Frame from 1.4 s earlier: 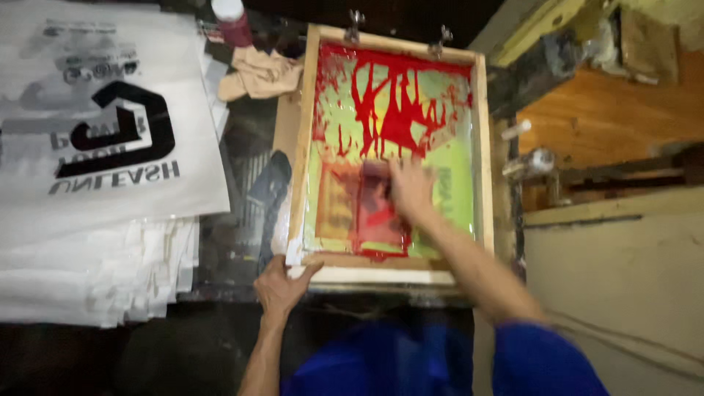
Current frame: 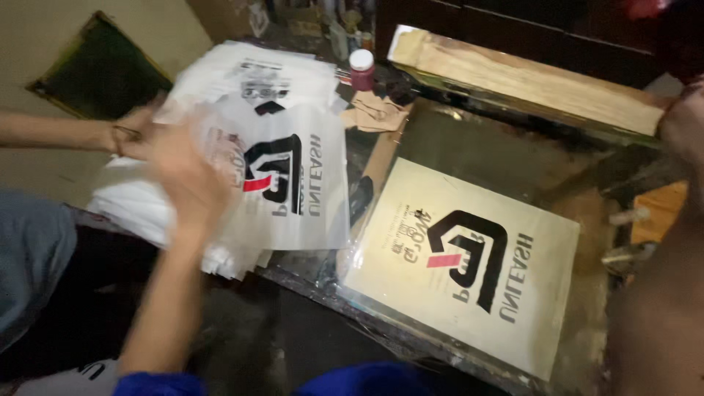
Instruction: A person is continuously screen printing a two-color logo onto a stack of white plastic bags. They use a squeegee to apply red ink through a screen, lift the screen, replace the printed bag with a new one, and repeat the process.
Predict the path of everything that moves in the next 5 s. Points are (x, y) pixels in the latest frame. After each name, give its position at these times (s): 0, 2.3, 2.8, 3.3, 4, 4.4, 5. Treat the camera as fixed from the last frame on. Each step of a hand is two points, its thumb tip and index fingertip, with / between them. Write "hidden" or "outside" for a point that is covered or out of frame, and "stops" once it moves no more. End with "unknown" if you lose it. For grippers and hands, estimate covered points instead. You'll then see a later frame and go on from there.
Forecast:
wooden screen printing frame: (539, 79) hidden hidden hidden (474, 213) (473, 207) (474, 208)
ink-stained squeegee: hidden hidden hidden hidden (474, 192) (463, 246) (466, 204)
white plastic bag with logo: (259, 82) (470, 255) (468, 256) (471, 257) hidden hidden hidden
left hand: (226, 140)/(204, 121) (434, 271)/(408, 228) (434, 271)/(408, 228) (428, 267)/(406, 227) (381, 286)/(354, 278) (380, 286)/(351, 281) (379, 288)/(349, 281)

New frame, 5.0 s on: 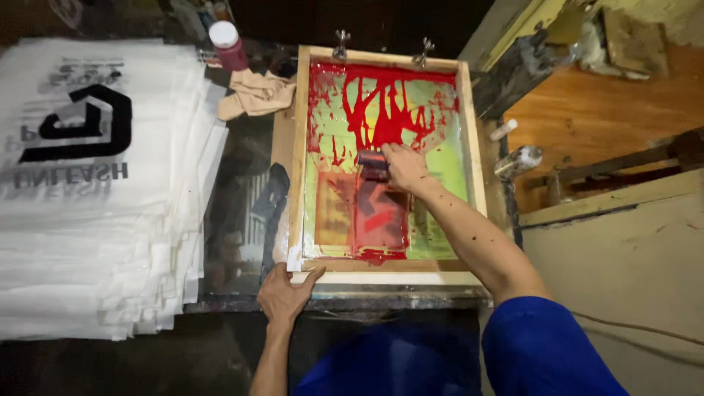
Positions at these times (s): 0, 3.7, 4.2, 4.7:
wooden screen printing frame: (383, 165) hidden hidden (457, 16)
white plastic bag with logo: (88, 130) (390, 212) stops
left hand: (323, 274)/(290, 280) (335, 241)/(309, 206) stops

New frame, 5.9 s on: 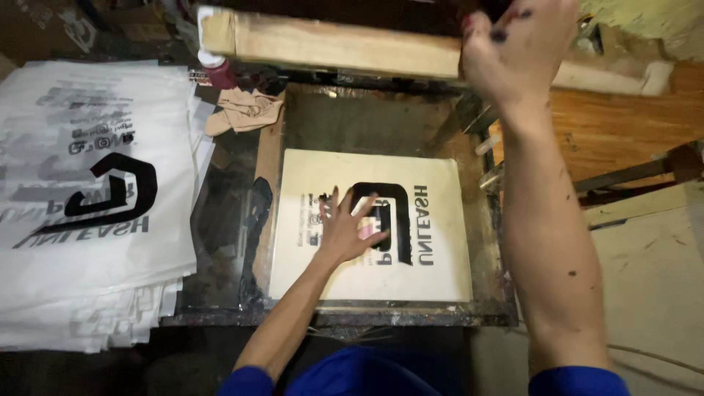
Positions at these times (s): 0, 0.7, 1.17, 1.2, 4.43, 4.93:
wooden screen printing frame: (424, 53) (366, 179) (363, 174) (364, 172) hidden hidden
ink-stained squeegee: hidden (364, 145) (356, 215) (357, 211) hidden hidden
white plastic bag with logo: (99, 187) (99, 187) (99, 187) (99, 187) (372, 218) (376, 221)
left hand: (389, 232)/(377, 193) (302, 280)/(272, 283) (301, 281)/(271, 286) (301, 281)/(271, 287) (337, 248)/(305, 216) (330, 248)/(300, 215)
right hand: (476, 17)/(497, 33) (376, 149)/(370, 142) (377, 235)/(360, 213) (381, 230)/(363, 207) unknown

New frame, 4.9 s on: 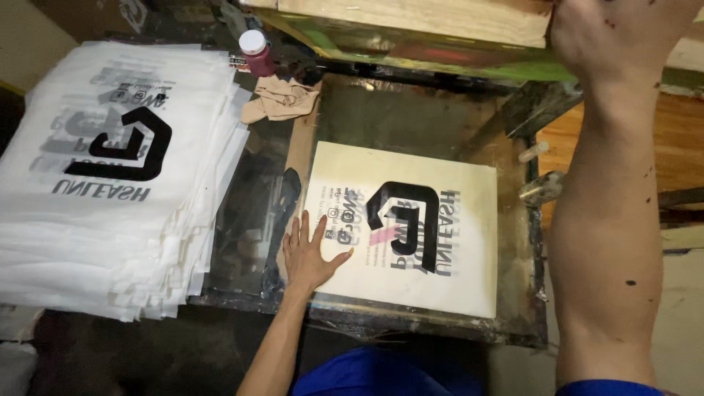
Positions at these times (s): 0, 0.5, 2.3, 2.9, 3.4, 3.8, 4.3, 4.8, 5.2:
ink-stained squeegee: hidden hidden (389, 142) (376, 135) (357, 160) (403, 147) (386, 194) (385, 235) (375, 232)
left hand: (352, 255)/(325, 218) (348, 253)/(322, 218) (317, 280)/(297, 275) (318, 281)/(289, 261) (316, 280)/(291, 276) (317, 280)/(291, 275) (316, 280)/(289, 275) (314, 282)/(290, 280) (316, 280)/(290, 274)

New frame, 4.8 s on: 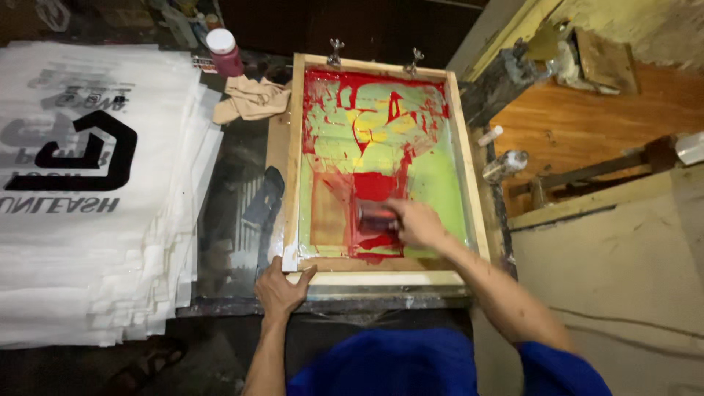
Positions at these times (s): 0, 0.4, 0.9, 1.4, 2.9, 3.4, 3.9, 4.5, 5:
wooden screen printing frame: (376, 171) (377, 169) (376, 166) (379, 171) hidden hidden (453, 24) (456, 14) (458, 7)
ink-stained squeegee: (377, 216) (368, 213) (368, 225) (369, 199) hidden hidden hidden hidden hidden
white plastic bag with logo: hidden hidden hidden hidden (131, 225) outside hidden hidden hidden
white plastic bag with logo: (83, 148) (83, 148) (83, 148) (83, 148) (83, 148) (128, 178) (394, 244) (402, 203) (406, 195)
left hand: (313, 270)/(287, 272) (314, 268)/(285, 267) (313, 270)/(283, 272) (312, 271)/(283, 279) (287, 266)/(280, 259) (177, 262)/(173, 233) (377, 239)/(349, 206) (355, 219)/(328, 199) (356, 253)/(314, 218)
right hand: (398, 232)/(387, 215) (388, 216)/(373, 205) (381, 242)/(370, 216) (387, 208)/(381, 186) unknown

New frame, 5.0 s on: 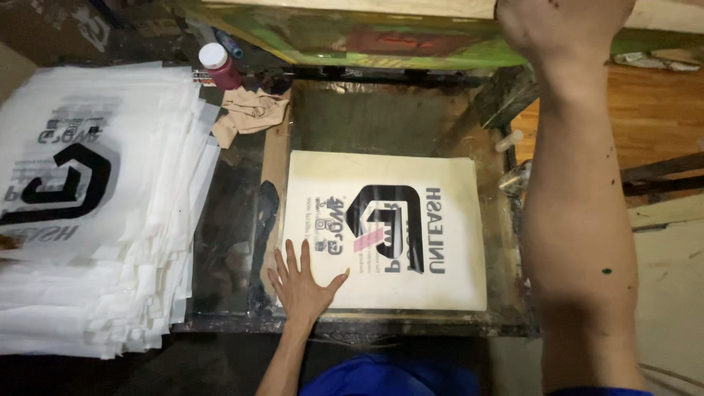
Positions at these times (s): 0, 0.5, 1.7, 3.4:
wooden screen printing frame: (418, 27) (388, 156) (372, 185) hidden
ink-stained squeegee: hidden (443, 188) (363, 258) hidden
white plastic bag with logo: (383, 231) (366, 268) hidden (119, 253)
left hand: (348, 278)/(305, 240) (303, 268)/(288, 254) (309, 296)/(277, 300) (320, 278)/(318, 269)
right hand: (504, 39)/outside (478, 198)/(469, 192) (387, 265)/(368, 243) unknown

